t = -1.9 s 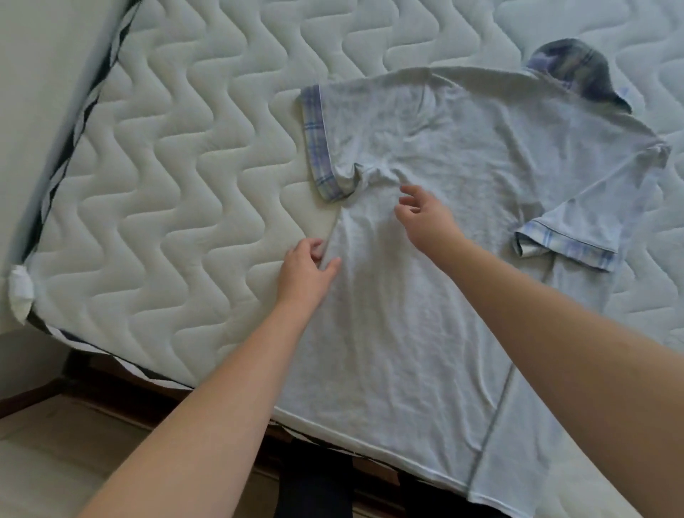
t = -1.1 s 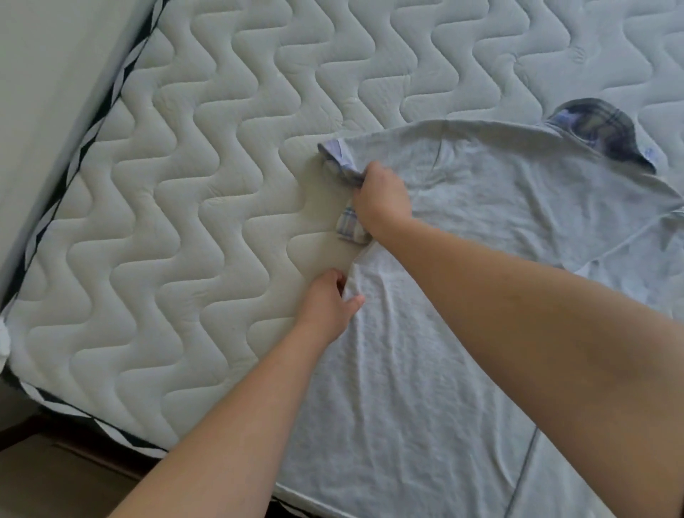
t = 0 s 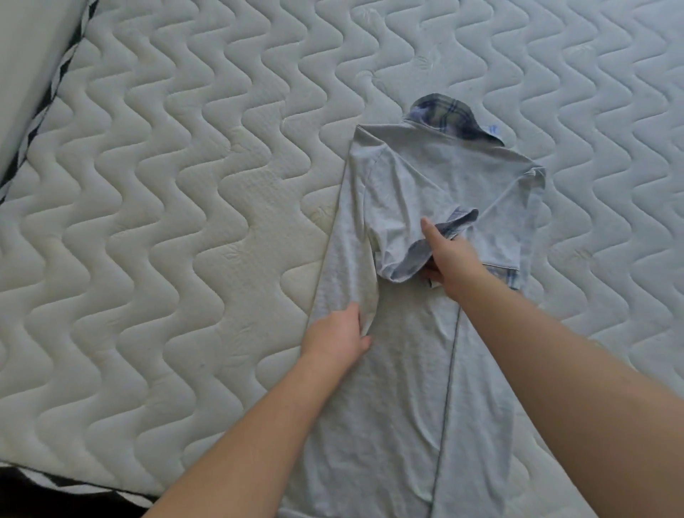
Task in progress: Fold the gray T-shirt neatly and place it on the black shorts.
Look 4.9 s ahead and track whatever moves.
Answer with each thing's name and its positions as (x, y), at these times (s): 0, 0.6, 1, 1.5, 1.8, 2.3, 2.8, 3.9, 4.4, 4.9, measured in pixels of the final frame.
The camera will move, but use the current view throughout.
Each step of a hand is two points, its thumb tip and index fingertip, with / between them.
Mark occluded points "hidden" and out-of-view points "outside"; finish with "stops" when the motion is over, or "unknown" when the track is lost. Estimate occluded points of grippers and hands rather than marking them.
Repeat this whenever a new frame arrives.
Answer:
gray T-shirt with plaid collar: (411, 304) (422, 306) (424, 303) (422, 302) (420, 298) (422, 295) (427, 288) (419, 295) stops
left hand: (370, 332)/(355, 318) (386, 298)/(376, 304) (363, 184)/(370, 181) (378, 153)/(374, 145) (388, 142)/(375, 135) (368, 145)/(362, 135) (374, 119)/(363, 118) (387, 146)/(369, 140) (370, 232)/(358, 226) (343, 273)/(332, 291)
right hand: (418, 221)/(424, 235) (463, 227)/(480, 226) (429, 194)/(441, 174) (437, 195)/(452, 191) (445, 212)/(463, 217) (455, 212)/(467, 204) (453, 197)/(462, 197) (418, 281)/(408, 245) (409, 275)/(413, 238) (383, 314)/(393, 318)

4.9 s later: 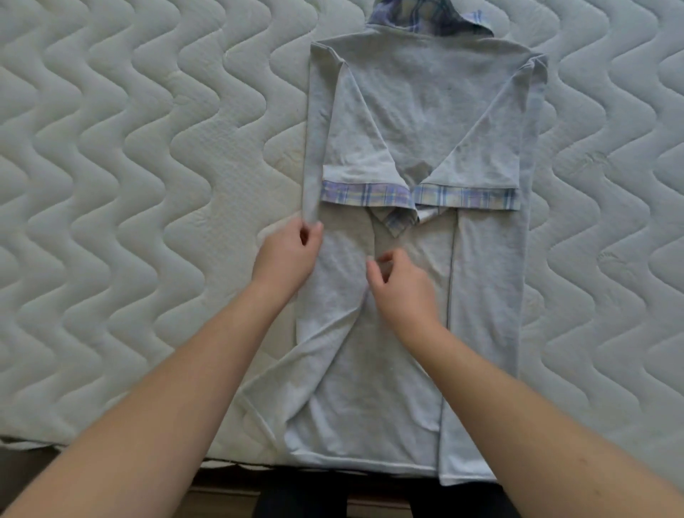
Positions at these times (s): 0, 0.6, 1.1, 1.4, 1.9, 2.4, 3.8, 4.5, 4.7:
gray T-shirt with plaid collar: (411, 235) (412, 243) (413, 247) (413, 254) (414, 261) (414, 260) (410, 272) (411, 255) (413, 254)
left hand: (318, 223)/(309, 244) (325, 389)/(331, 366) (303, 357)/(284, 358) (324, 427)/(299, 377) (285, 463)/(283, 453) (281, 473)/(292, 452) (306, 448)/(299, 441) (318, 327)/(301, 325) (311, 316)/(303, 320)
right hand: (368, 260)/(381, 262) (355, 329)/(351, 327) (345, 376)/(342, 369) (342, 389)/(336, 386) (344, 422)/(343, 416) (347, 430)/(359, 432) (340, 452)/(346, 453) (358, 346)/(361, 349) (349, 341)/(348, 347)

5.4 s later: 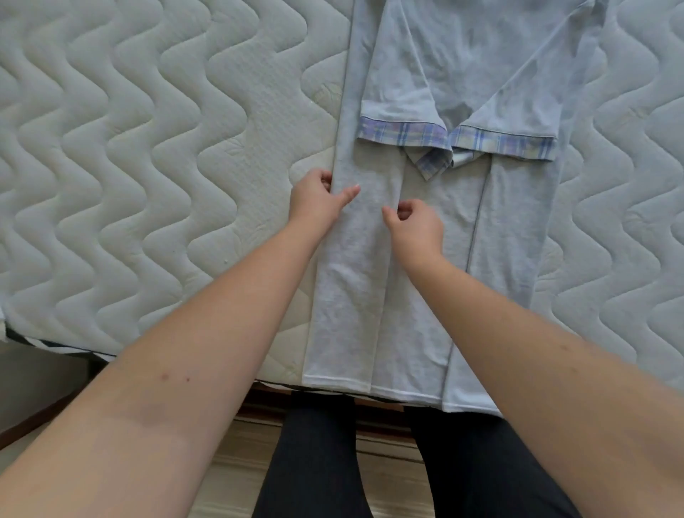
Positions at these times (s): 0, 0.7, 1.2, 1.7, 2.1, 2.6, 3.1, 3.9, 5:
gray T-shirt with plaid collar: (444, 187) (444, 182) (445, 189) (453, 193) (458, 191) (462, 198) (461, 205) (450, 220) (458, 225)
left hand: (356, 185)/(335, 183) (356, 251)/(343, 241) (335, 318)/(334, 320) (446, 298)/(437, 280) (478, 228)/(466, 234) (467, 258)/(459, 271) (461, 349)/(449, 350) (321, 366)/(300, 354) (334, 366)/(344, 362)
right hand: (387, 203)/(392, 208) (365, 275)/(366, 270) (356, 339)/(353, 335) (511, 309)/(530, 298) (522, 277)/(519, 285) (507, 291)/(520, 309) (487, 363)/(493, 364) (486, 429)/(475, 389) (480, 399)/(483, 391)

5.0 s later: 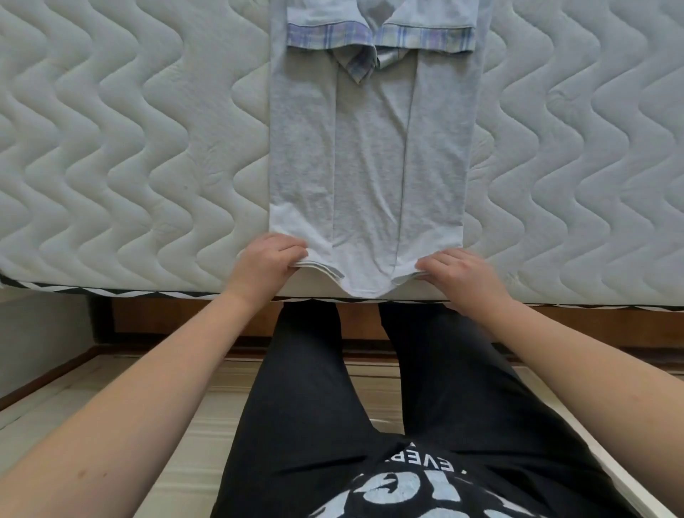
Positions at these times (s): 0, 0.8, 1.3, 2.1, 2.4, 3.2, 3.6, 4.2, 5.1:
gray T-shirt with plaid collar: (372, 101) (403, 221) (388, 148) (381, 46) (375, 67) (379, 84) (380, 83) (379, 53) outside
left hand: (294, 265)/(300, 259) (282, 359)/(286, 341) (276, 244)/(297, 235) outside outside outside outside outside (303, 46)/(296, 57)
right hand: (426, 279)/(427, 270) (512, 389)/(505, 372) (503, 239)/(497, 240) outside outside outside outside outside (475, 44)/(462, 23)

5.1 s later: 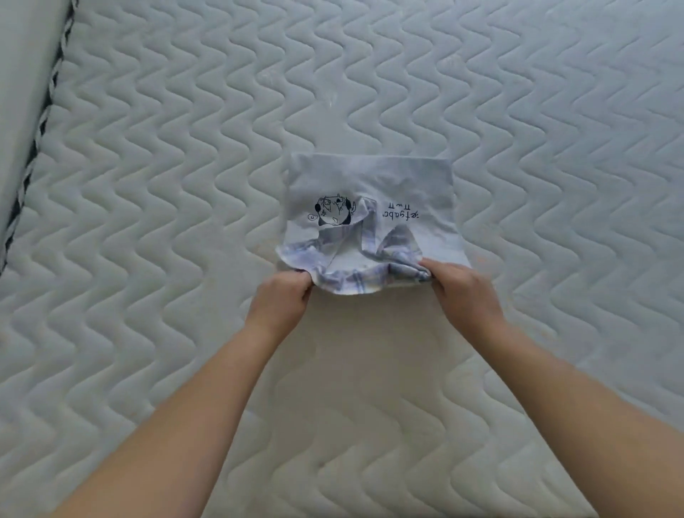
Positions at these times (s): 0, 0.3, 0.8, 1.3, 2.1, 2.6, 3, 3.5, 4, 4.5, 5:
gray T-shirt with plaid collar: (371, 219) (375, 262) (375, 276) stops
left hand: (300, 284)/(294, 292) (308, 352)/(307, 358) (317, 356)/(324, 346) (356, 309)/(361, 309) (361, 335)/(368, 327) (347, 342)/(354, 333) (359, 299)/(360, 292) (367, 266)/(369, 258) (361, 285)/(361, 293) (356, 307)/(350, 328) (353, 310)/(340, 297)
right hand: (439, 280)/(425, 266) (433, 345)/(422, 327) (436, 354)/(428, 332) (408, 326)/(402, 311) (463, 320)/(455, 312) (393, 342)/(390, 330) (392, 283)/(382, 262) (402, 277)/(388, 255) (386, 277)/(373, 256) (401, 321)/(410, 334) (417, 315)/(428, 308)

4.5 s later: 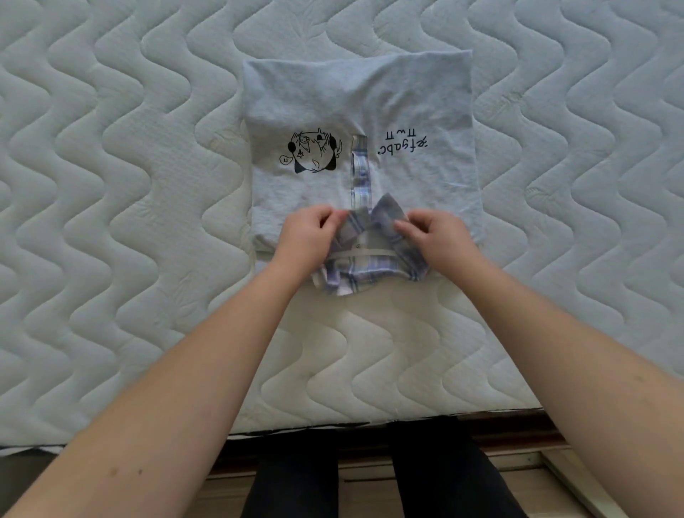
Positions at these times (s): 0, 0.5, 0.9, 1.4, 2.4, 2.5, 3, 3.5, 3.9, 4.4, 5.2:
left hand: (342, 211)/(335, 236) (338, 214)/(322, 200) (318, 262)/(316, 264) (296, 220)/(303, 220) (310, 229)/(281, 189) (315, 250)/(291, 210) (330, 247)/(271, 247) (299, 275)/(268, 261) (307, 260)/(272, 241) (292, 270)/(269, 248) (351, 243)/(340, 207)
right hand: (396, 226)/(405, 241) (415, 218)/(428, 209) (412, 267)/(429, 275) (437, 239)/(435, 247) (432, 228)/(441, 219) (428, 241)/(438, 231) (419, 257)/(436, 241) (428, 271)/(446, 252) (384, 242)/(385, 232) (340, 203)/(349, 191) (376, 237)/(386, 208)

